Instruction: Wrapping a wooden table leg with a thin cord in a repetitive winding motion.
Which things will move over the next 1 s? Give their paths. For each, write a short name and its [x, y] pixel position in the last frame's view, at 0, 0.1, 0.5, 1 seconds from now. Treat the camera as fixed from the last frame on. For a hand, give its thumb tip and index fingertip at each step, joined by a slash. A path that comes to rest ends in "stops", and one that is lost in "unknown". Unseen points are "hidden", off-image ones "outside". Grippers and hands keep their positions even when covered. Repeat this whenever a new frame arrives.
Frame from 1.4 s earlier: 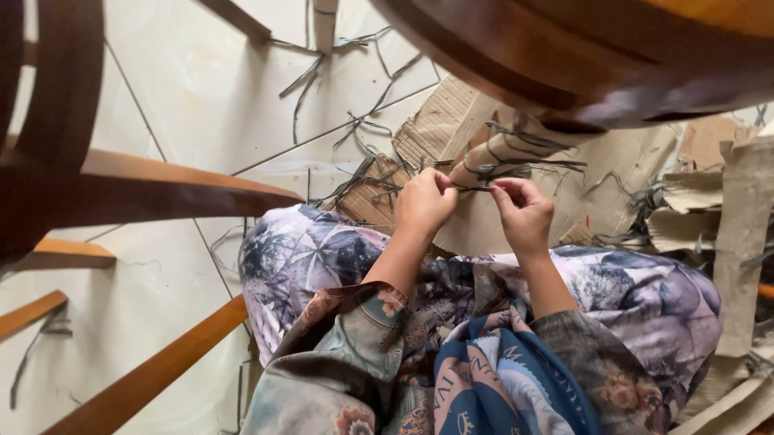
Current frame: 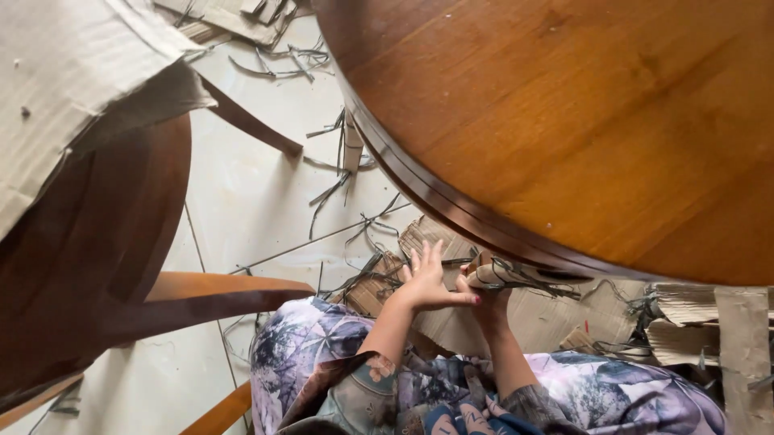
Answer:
round wooden table: [556, 139] [555, 130] [551, 97] [553, 67]
left hand: [480, 307]/[442, 242] [486, 310]/[445, 249] [492, 280]/[488, 233] [491, 258]/[490, 215]
right hand: [460, 276]/[469, 272] [460, 274]/[469, 271] [471, 250]/[469, 268] [483, 239]/[478, 247]

